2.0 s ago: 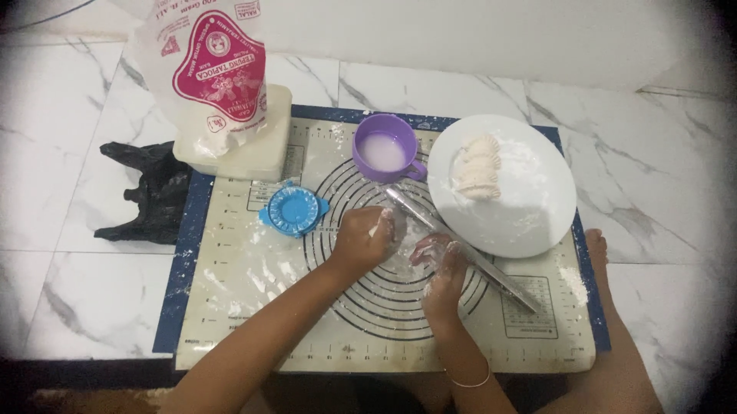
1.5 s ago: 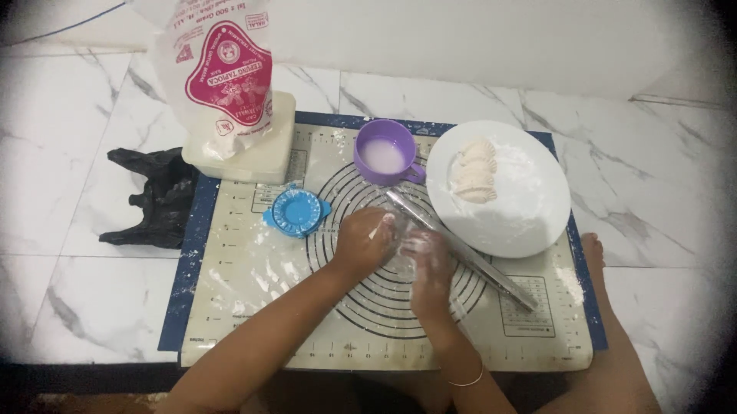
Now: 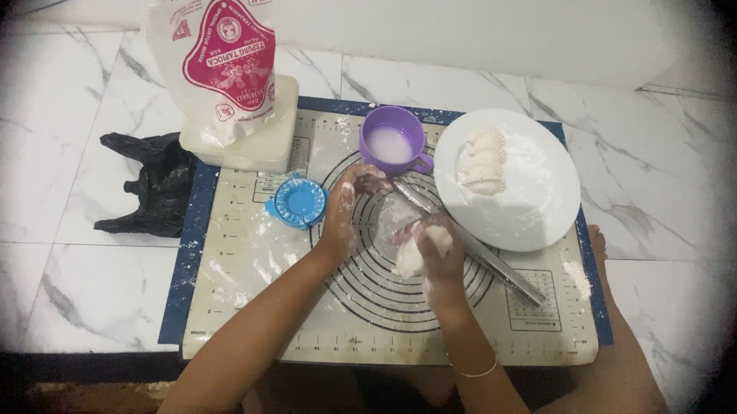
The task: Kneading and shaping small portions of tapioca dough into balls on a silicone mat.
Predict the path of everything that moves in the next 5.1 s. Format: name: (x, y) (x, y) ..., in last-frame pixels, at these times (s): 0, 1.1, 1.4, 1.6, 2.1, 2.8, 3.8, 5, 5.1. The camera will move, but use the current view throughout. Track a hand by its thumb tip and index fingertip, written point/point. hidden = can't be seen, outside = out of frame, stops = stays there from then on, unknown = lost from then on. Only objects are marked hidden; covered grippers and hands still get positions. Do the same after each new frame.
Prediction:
white tapioca dough lump: (419, 250) (380, 263) (372, 282) (375, 280) (366, 276) (359, 266) (358, 192) (327, 171) (324, 169)
left hand: (342, 182)/(379, 174) (362, 186)/(390, 181) (362, 186)/(389, 181) (360, 187)/(388, 179) (375, 196)/(393, 184) (362, 180)/(381, 172) (357, 164)/(369, 162) (287, 144)/(329, 126) (283, 145)/(328, 127)
right hand: (414, 219)/(415, 224) (372, 245)/(372, 236) (364, 267)/(388, 237) (381, 264)/(403, 223) (338, 298)/(373, 250) (339, 283)/(366, 243) (353, 289)/(410, 250) (328, 256)/(328, 226) (324, 250)/(328, 223)

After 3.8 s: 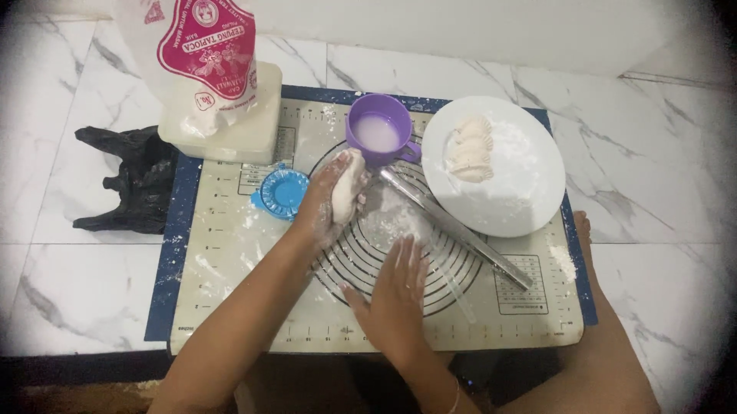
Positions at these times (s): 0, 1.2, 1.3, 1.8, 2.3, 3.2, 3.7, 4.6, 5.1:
white tapioca dough lump: (347, 186) (314, 166) (311, 163) (319, 167) (304, 164) stops
clear plastic strip: (454, 289) (454, 289) (454, 289) (441, 254) (437, 236) (402, 184) (416, 218) (383, 168) (410, 218)
left hand: (345, 157)/(358, 155) (272, 138)/(315, 119) (268, 139)/(314, 119) (300, 136)/(328, 138) (277, 129)/(303, 127) (276, 127)/(304, 124) (280, 129)/(308, 129) (275, 127)/(303, 124) (279, 125)/(307, 122)
right hand: (344, 285)/(401, 243) (318, 251)/(318, 221) (314, 246)/(318, 218) (446, 277)/(444, 257) (438, 263)/(449, 254) (373, 185)/(360, 167) (380, 221)/(363, 205) (339, 220)/(340, 204) (384, 242)/(371, 243)

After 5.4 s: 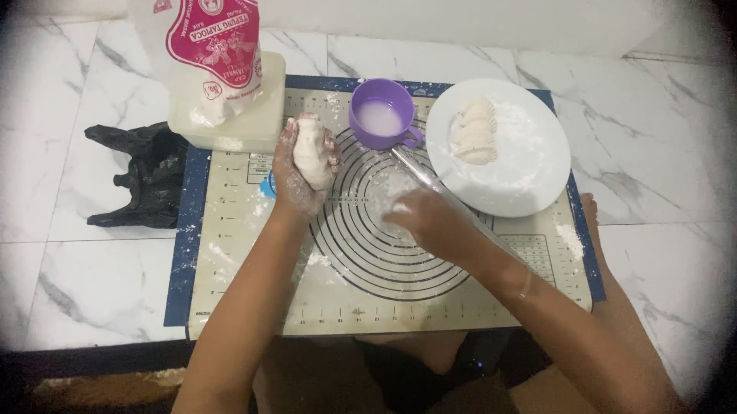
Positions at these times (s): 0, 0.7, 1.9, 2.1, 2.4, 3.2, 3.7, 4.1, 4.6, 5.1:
clear plastic strip: (408, 202) (422, 215) (414, 249) (456, 261) (399, 238) (485, 261) (438, 274) (473, 276) (500, 285) (499, 267)
right hand: (398, 214)/(387, 216) (377, 243)/(386, 228) (422, 264)/(422, 260) (459, 270)/(464, 263) (393, 256)/(393, 254) (487, 268)/(491, 273) (430, 264)/(423, 266) (469, 256)/(465, 260) (500, 283)/(500, 266) (489, 263)/(497, 267)

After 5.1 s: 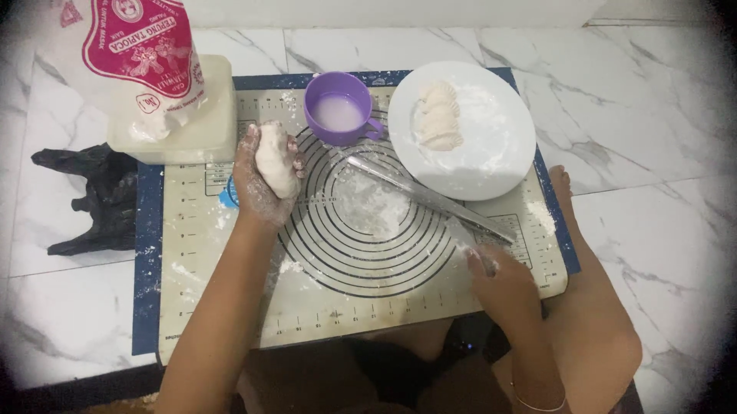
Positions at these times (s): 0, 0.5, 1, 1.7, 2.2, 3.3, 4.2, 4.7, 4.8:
white tapioca dough lump: (276, 160) (279, 159) (278, 159) (279, 162) (297, 176) (264, 161) (280, 166) (285, 165) (290, 168)
clear plastic strip: (478, 256) (499, 252) (501, 254) (501, 252) (495, 240) hidden (326, 209) stops
left hand: (245, 125)/(276, 125) (249, 127)/(277, 126) (249, 126)/(278, 126) (246, 124)/(274, 128) (282, 132)/(302, 145) (200, 138)/(256, 127) (234, 133)/(283, 133) (248, 132)/(282, 129) (255, 131)/(289, 130)
right hand: (466, 254)/(477, 256) (486, 244)/(497, 258) (473, 249)/(506, 258) (482, 253)/(499, 265) (498, 230)/(499, 243) (357, 183)/(341, 147) (445, 213)/(447, 204) (471, 223)/(476, 220) (465, 225)/(472, 221)

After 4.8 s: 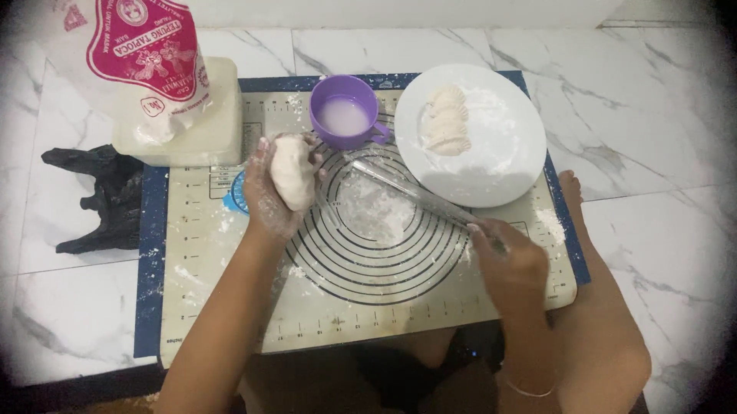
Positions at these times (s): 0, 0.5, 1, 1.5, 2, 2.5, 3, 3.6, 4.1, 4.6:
white tapioca dough lump: (293, 171) (303, 177) (308, 178) (308, 178) (309, 178) (312, 177) (314, 180) (305, 190) (327, 195) (361, 184)
left hand: (257, 134)/(291, 133) (275, 145)/(305, 140) (285, 148)/(311, 140) (283, 147)/(311, 139) (284, 146)/(310, 146) (289, 146)/(315, 140) (294, 149)/(320, 144) (282, 149)/(311, 163) (304, 160)/(334, 164) (295, 167)/(342, 143)
right hand: (469, 230)/(477, 226) (407, 277)/(437, 236) (449, 277)/(481, 240) (466, 280)/(509, 247) (499, 249)/(539, 216) (551, 237)/(547, 205) (570, 208)/(555, 200) (586, 236)/(576, 193) (535, 209)/(537, 202) (336, 181)/(371, 147)

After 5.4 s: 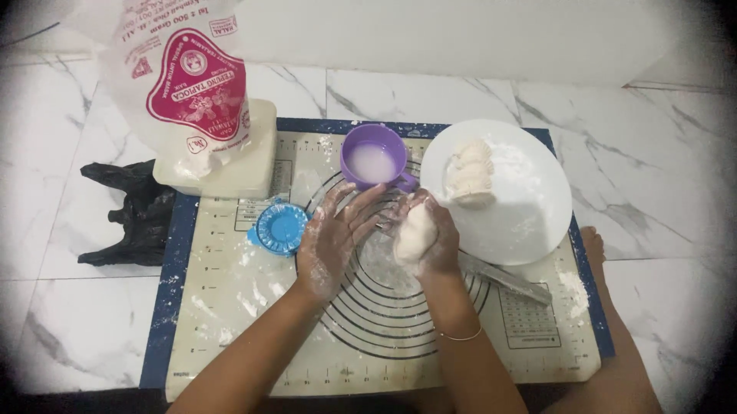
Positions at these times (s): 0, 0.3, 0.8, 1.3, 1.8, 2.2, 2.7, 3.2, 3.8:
white tapioca dough lump: (415, 233) (411, 238) (408, 245) (407, 247) (405, 249) (404, 249) (404, 247) (383, 226) (333, 233)
left hand: (309, 212)/(349, 182) (321, 212)/(360, 194) (324, 207)/(360, 197) (326, 208)/(362, 200) (341, 216)/(365, 202) (377, 239)/(383, 218) (392, 245)/(392, 227) (384, 224)/(378, 206) (305, 182)/(356, 208)
right hand: (438, 198)/(417, 205) (429, 202)/(416, 215) (425, 209)/(404, 225) (419, 212)/(404, 230) (418, 210)/(403, 230) (411, 213)/(396, 230) (403, 211)/(393, 229) (419, 198)/(395, 201) (432, 197)/(391, 201)

